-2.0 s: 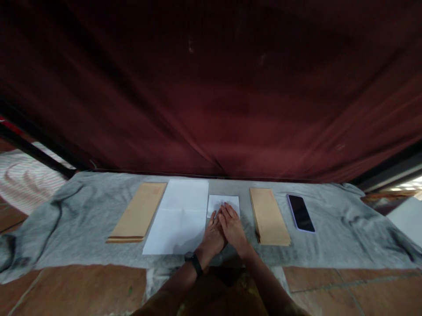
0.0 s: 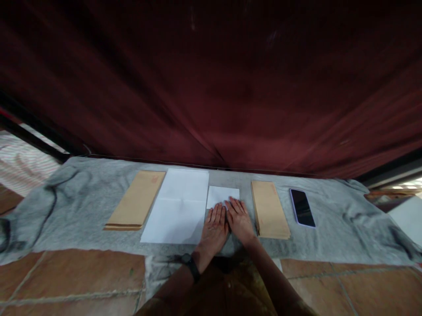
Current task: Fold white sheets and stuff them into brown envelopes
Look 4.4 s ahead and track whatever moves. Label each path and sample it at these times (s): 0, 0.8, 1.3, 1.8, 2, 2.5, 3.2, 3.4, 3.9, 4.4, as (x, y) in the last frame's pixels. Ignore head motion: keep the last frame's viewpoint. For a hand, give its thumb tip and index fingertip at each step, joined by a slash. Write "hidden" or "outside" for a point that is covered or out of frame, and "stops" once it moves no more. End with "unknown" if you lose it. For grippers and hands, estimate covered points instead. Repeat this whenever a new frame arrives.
left hand: (224, 224)/(225, 208) (229, 217)/(230, 205) (227, 201)/(226, 190) (224, 219)/(226, 204) (225, 220)/(226, 205) (227, 223)/(222, 205) (226, 224)/(224, 207) (226, 224)/(219, 207) (226, 223)/(220, 207) (223, 220)/(218, 203)
right hand: (229, 213)/(225, 203) (235, 220)/(230, 207) (233, 218)/(230, 206) (233, 210)/(231, 199) (230, 205)/(230, 194) (235, 205)/(234, 194) (239, 207)/(235, 195) (241, 208)/(235, 194) (232, 193)/(230, 187) (241, 199)/(238, 201)

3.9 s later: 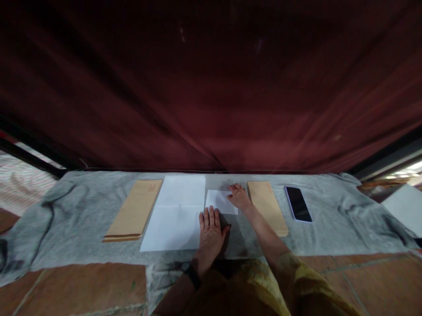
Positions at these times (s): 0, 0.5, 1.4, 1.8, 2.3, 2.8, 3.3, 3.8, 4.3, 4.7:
left hand: (225, 225)/(217, 209) (221, 222)/(215, 206) (228, 235)/(223, 217) (229, 237)/(224, 219) (231, 239)/(225, 222) (229, 238)/(225, 222) (229, 239)/(225, 222) (228, 239)/(225, 221) (225, 238)/(224, 220) (223, 238)/(221, 221)
right hand: (229, 195)/(227, 189) (238, 200)/(235, 202) (235, 208)/(233, 208) (230, 211)/(225, 207) (217, 204)/(212, 197) (216, 201)/(213, 193) (218, 198)/(216, 191) (229, 202)/(229, 192) (229, 229)/(226, 216) (232, 230)/(230, 215)

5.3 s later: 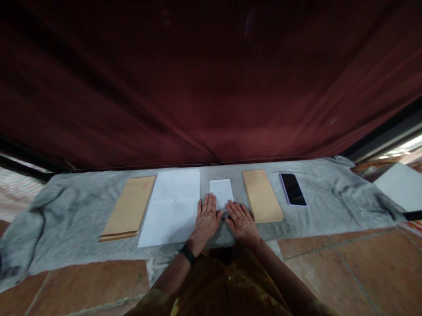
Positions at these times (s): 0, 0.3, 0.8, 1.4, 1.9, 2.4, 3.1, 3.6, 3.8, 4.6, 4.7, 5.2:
left hand: (220, 212)/(216, 198) (221, 222)/(221, 207) (221, 210)/(217, 196) (220, 210)/(218, 196) (219, 226)/(219, 210) (220, 225)/(219, 210) (218, 225)/(216, 211) (222, 212)/(221, 200) (223, 206)/(221, 194) (224, 202)/(220, 190) (222, 207)/(220, 195) (214, 208)/(213, 199)

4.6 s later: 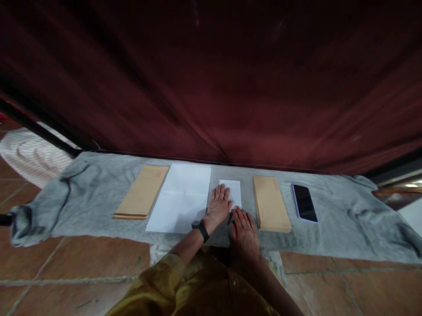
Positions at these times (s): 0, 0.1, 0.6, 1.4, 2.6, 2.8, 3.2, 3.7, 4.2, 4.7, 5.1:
left hand: (231, 202)/(229, 190) (229, 207)/(229, 195) (221, 206)/(221, 198) (213, 213)/(221, 209) (225, 230)/(222, 215) (225, 231)/(220, 216) (226, 217)/(220, 202) (228, 208)/(221, 194) (225, 209)/(225, 195) (228, 209)/(226, 195) (227, 213)/(222, 198)
right hand: (234, 224)/(233, 211) (234, 224)/(235, 210) (235, 223)/(238, 208) (236, 226)/(228, 221) (238, 228)/(237, 213) (240, 229)/(241, 214) (240, 229)/(241, 214) (239, 224)/(239, 212) (231, 206)/(231, 195) (235, 206)/(240, 194) (236, 207)/(241, 194)

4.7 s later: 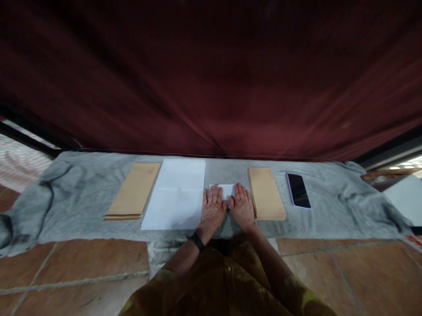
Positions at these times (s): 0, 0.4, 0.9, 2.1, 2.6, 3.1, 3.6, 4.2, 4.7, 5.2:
left hand: (224, 202)/(222, 189) (223, 207)/(218, 192) (223, 223)/(223, 207) (217, 193)/(220, 185) (218, 192)/(219, 187) (212, 195)/(211, 198) (214, 200)/(213, 200) (220, 216)/(220, 208) (225, 221)/(219, 202) (230, 199)/(234, 188)
right hand: (231, 199)/(236, 187) (232, 199)/(237, 187) (231, 200)/(238, 187) (241, 208)/(238, 195) (240, 208)/(238, 195) (241, 206)/(242, 193) (236, 209)/(235, 197) (227, 221)/(222, 209) (230, 222)/(225, 209) (228, 222)/(224, 212)

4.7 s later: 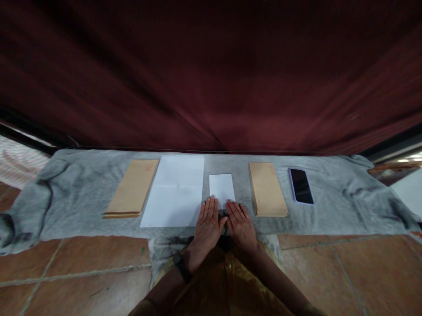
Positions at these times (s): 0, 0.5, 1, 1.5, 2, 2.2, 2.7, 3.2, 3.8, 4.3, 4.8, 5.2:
left hand: (225, 217)/(219, 199) (231, 196)/(234, 184) (228, 193)/(230, 182) (213, 214)/(212, 199) (214, 205)/(209, 196) (218, 202)/(218, 204) (227, 213)/(229, 214) (236, 221)/(240, 218) (230, 224)/(230, 210) (223, 226)/(225, 209) (227, 204)/(224, 189) (230, 192)/(224, 179)
right hand: (230, 219)/(225, 206) (228, 219)/(224, 209) (228, 219)/(224, 207) (230, 220)/(228, 206) (232, 222)/(231, 206) (233, 221)/(231, 206) (242, 215)/(242, 201) (241, 206)/(235, 198) (241, 200)/(236, 192) (229, 226)/(227, 211) stops

